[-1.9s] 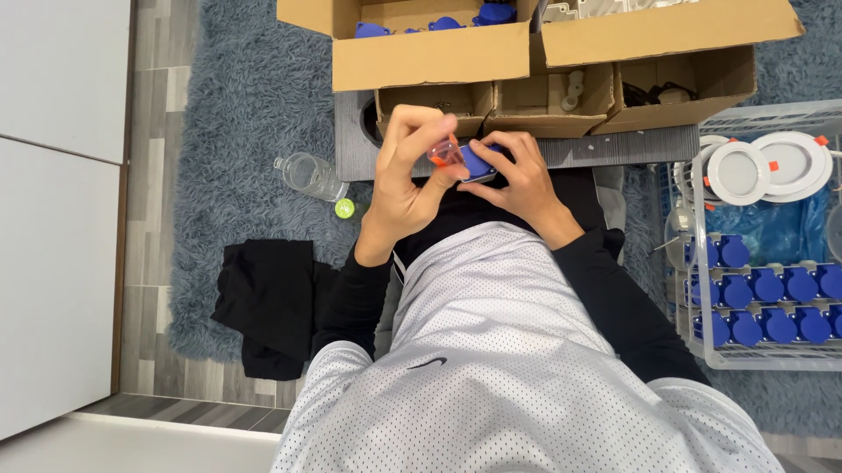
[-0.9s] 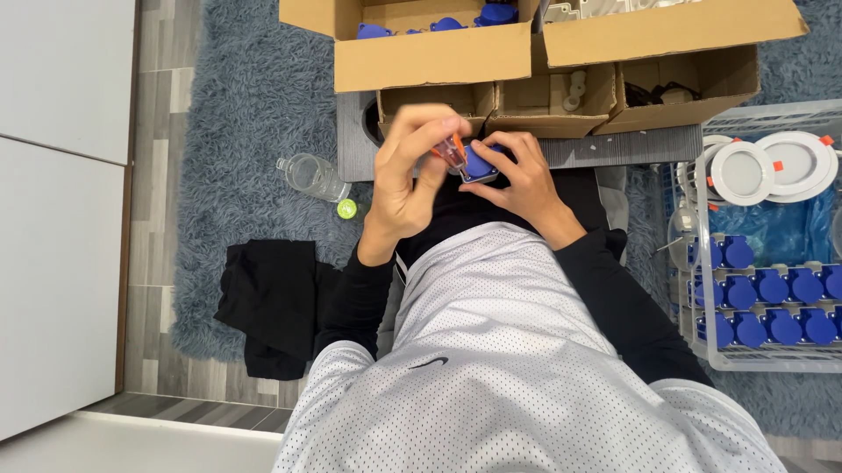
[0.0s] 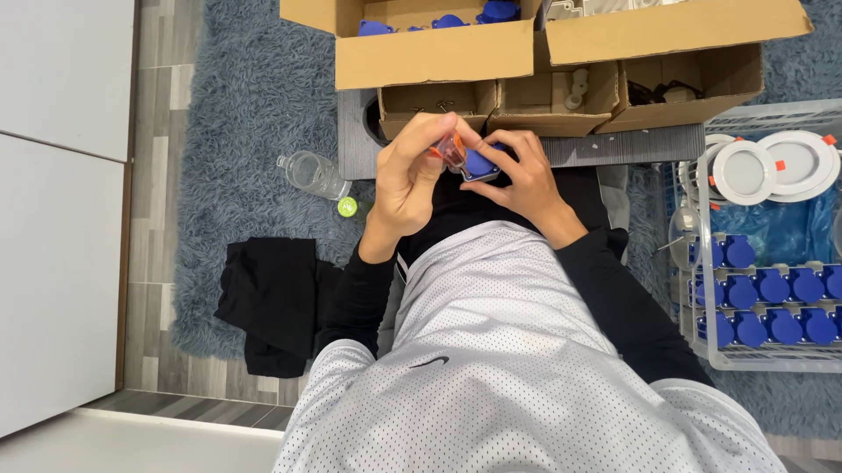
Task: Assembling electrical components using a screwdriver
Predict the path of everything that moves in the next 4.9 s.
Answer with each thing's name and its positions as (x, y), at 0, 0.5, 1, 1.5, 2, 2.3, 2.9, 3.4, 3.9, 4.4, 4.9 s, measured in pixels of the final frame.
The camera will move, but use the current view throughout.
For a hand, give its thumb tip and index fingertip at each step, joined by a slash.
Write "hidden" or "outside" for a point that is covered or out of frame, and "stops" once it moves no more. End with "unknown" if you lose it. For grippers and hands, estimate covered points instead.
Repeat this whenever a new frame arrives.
orange-handled screwdriver: (454, 154) (456, 154) (456, 155) (456, 153) (459, 148) (459, 142) (476, 140) (470, 146) (484, 251) (480, 284) (509, 286)
white socket box with blue lid: (480, 162) (480, 162) (481, 162) (481, 161) (482, 162) (481, 162) (484, 160) (483, 160) (478, 159) (510, 170) (524, 170)
left hand: (444, 156)/(464, 116) (444, 157)/(464, 120) (451, 157)/(469, 122) (451, 155)/(469, 114) (472, 160)/(470, 113) (453, 140)/(462, 96) (471, 132)/(499, 105) (483, 162)/(488, 117) (482, 250)/(502, 239) (475, 283)/(500, 298) (515, 307)/(549, 317)
right hand: (464, 178)/(474, 142) (464, 180)/(473, 143) (465, 179)/(475, 145) (464, 178)/(474, 142) (465, 176)/(473, 141) (466, 176)/(474, 141) (467, 170)/(480, 142) (465, 173)/(478, 145) (462, 174)/(486, 128) (499, 186)/(531, 144) (521, 190)/(545, 151)

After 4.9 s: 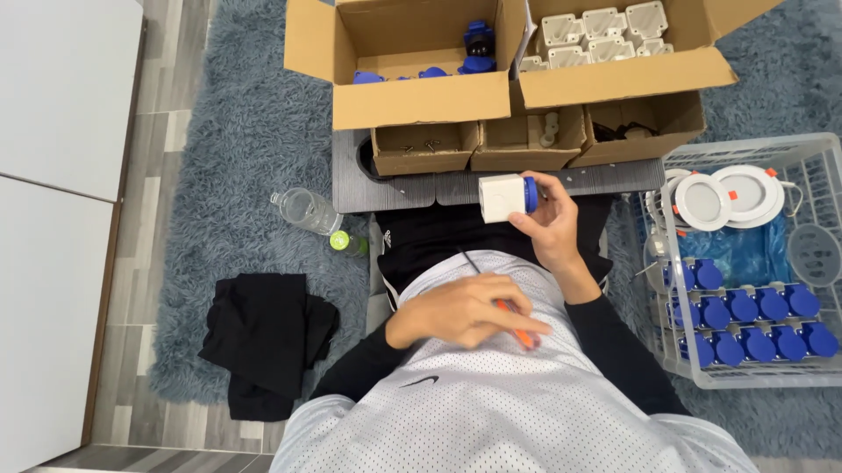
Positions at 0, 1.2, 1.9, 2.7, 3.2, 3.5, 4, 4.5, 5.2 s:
orange-handled screwdriver: (500, 304) hidden (503, 265) stops
white socket box with blue lid: (508, 197) (486, 222) (479, 220) (484, 224) (482, 225) (480, 227) (484, 220) (477, 231) (484, 229)
left hand: (507, 325)/(539, 332) (467, 219)/(477, 191) (479, 237)/(468, 189) (483, 258)/(475, 201) (464, 229)/(469, 195) (464, 227)/(473, 198) (483, 251)/(470, 193) (457, 223)/(478, 208) (486, 261)/(480, 204)
right hand: (506, 216)/(526, 179) (488, 251)/(501, 207) (491, 244)/(495, 193) (497, 239)/(496, 191) (487, 249)/(490, 207) (488, 245)/(484, 221) (488, 239)/(499, 192) (485, 252)/(481, 232) (489, 247)/(490, 203)

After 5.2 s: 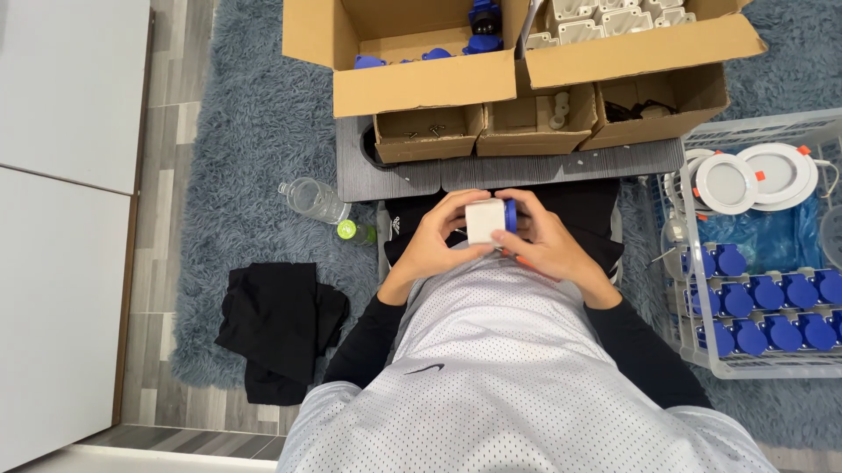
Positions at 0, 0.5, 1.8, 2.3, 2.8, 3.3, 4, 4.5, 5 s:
white socket box with blue lid: (491, 219) (486, 227) (499, 226) (512, 223) (528, 225) outside (731, 252) (722, 257) (722, 257)
left hand: (493, 252)/(487, 193) (478, 229)/(485, 196) (491, 254)/(492, 201) (483, 242)/(483, 194) (501, 257)/(502, 218) (370, 204)/(358, 173) (247, 222)/(236, 210) (309, 275)/(299, 270) (371, 240)/(342, 214)
right hand: (497, 237)/(498, 193) (498, 247)/(496, 202) (499, 255)/(506, 190) (499, 249)/(506, 211) (527, 230)/(517, 197) outside (743, 252)/(747, 237) (753, 245)/(778, 221) (697, 226)/(700, 207)

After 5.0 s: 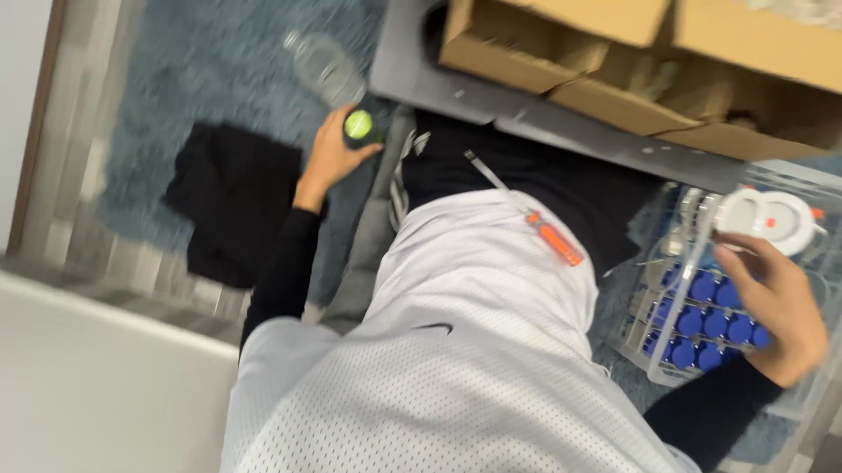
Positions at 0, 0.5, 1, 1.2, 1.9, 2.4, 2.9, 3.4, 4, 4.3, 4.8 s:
drink bottle with purple and green label: (364, 134) (362, 139) (504, 197) (510, 210) (569, 285) (812, 412) hidden hidden hidden outside (551, 234)
lime green bottle cap: (358, 125) (358, 122) (538, 206) (546, 218) (747, 307) (726, 321) (728, 322) (737, 322) (759, 338) (822, 357) (616, 261)
left hand: (378, 148)/(355, 105) (389, 149)/(359, 124) (511, 205)/(507, 173) (527, 236)/(511, 196) (579, 313)/(608, 234) outside unknown
right hand: (719, 258)/(728, 241) (546, 200)/(545, 170) (487, 197)/(535, 160) (510, 212)/(544, 194) (703, 331)/(699, 243) (679, 330)/(691, 257) (683, 315)/(703, 253) (686, 308)/(708, 251) (695, 329)/(719, 258) (741, 356)/(799, 306) (601, 282)/(575, 238)

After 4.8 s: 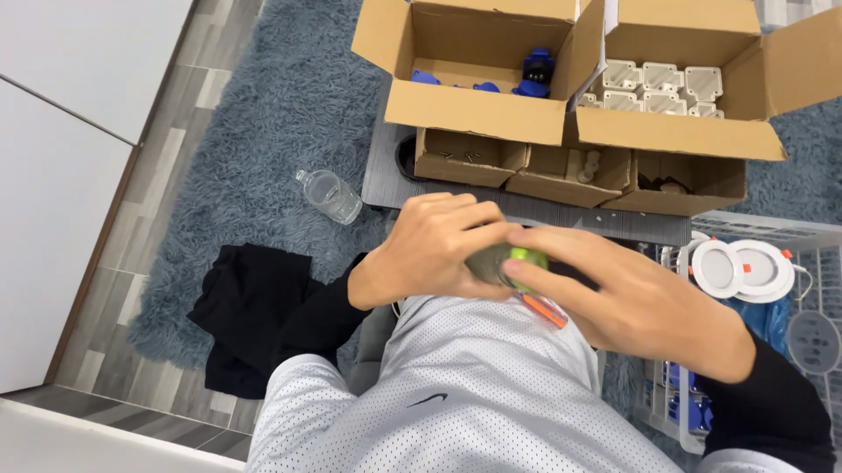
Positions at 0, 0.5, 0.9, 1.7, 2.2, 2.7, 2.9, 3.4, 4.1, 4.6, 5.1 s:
drink bottle with purple and green label: (493, 263) (457, 268) (451, 271) (372, 236) (341, 245) stops
lime green bottle cap: (528, 265) (485, 274) (473, 270) (371, 224) (333, 238) stops
blue socket front with black terminal block: (538, 66) (538, 66) (538, 66) (538, 66) (538, 66) (538, 66) (538, 66) (538, 66) (524, 64) (511, 60) (489, 54)
left hand: (516, 276)/(512, 234) (480, 289)/(471, 252) (466, 290)/(456, 261) (395, 249)/(385, 218) (353, 253)/(342, 229) (357, 261)/(348, 238) (357, 260)/(346, 231) (447, 197)/(453, 148) (522, 84)/(510, 64) unknown
right hand: (549, 301)/(511, 262) (510, 273)/(481, 284) (488, 277)/(462, 268) (485, 374)/(411, 369) (551, 355)/(506, 367) (582, 370)/(557, 386) (567, 432)/(568, 416) outside/(638, 466) (657, 379)/(665, 356) (630, 271)/(635, 262) (654, 176)/(648, 177)

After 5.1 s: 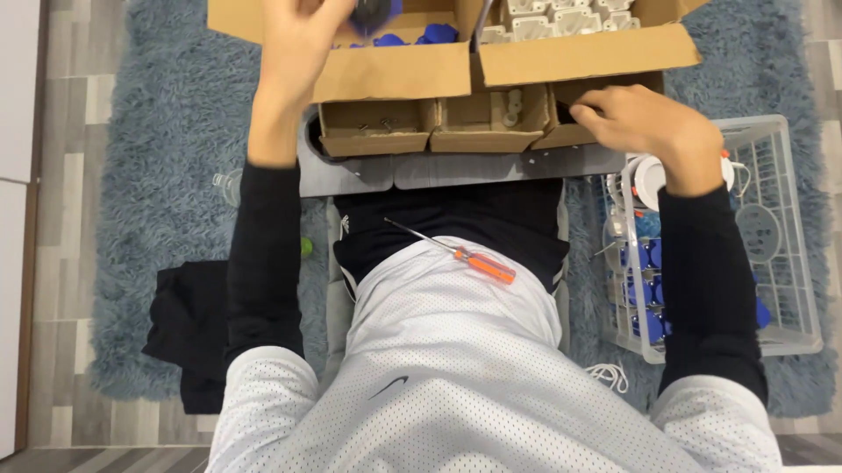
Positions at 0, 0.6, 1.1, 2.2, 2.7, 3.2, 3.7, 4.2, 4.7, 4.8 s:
blue socket front with black terminal block: (374, 12) (418, 199) (431, 191) (442, 186) (442, 173) (448, 172) stops
black rubber gasket: hidden hidden (568, 115) (503, 184) (465, 196) (450, 174) stops
left hand: outside (410, 203)/(389, 203) (445, 209)/(436, 173) (459, 200)/(455, 175) (445, 208)/(454, 209) (436, 178)/(439, 178) (434, 175)/(438, 174) (435, 178)/(438, 179) (436, 184)/(438, 186) (436, 185)/(438, 188)
right hand: (585, 111)/(582, 111) (569, 127)/(565, 107) (586, 117)/(581, 107) (521, 171)/(522, 160) (486, 198)/(484, 184) (466, 177)/(464, 174) (464, 173)/(460, 171) (465, 174)/(463, 174) (464, 180)/(463, 181) (463, 182)/(461, 182)

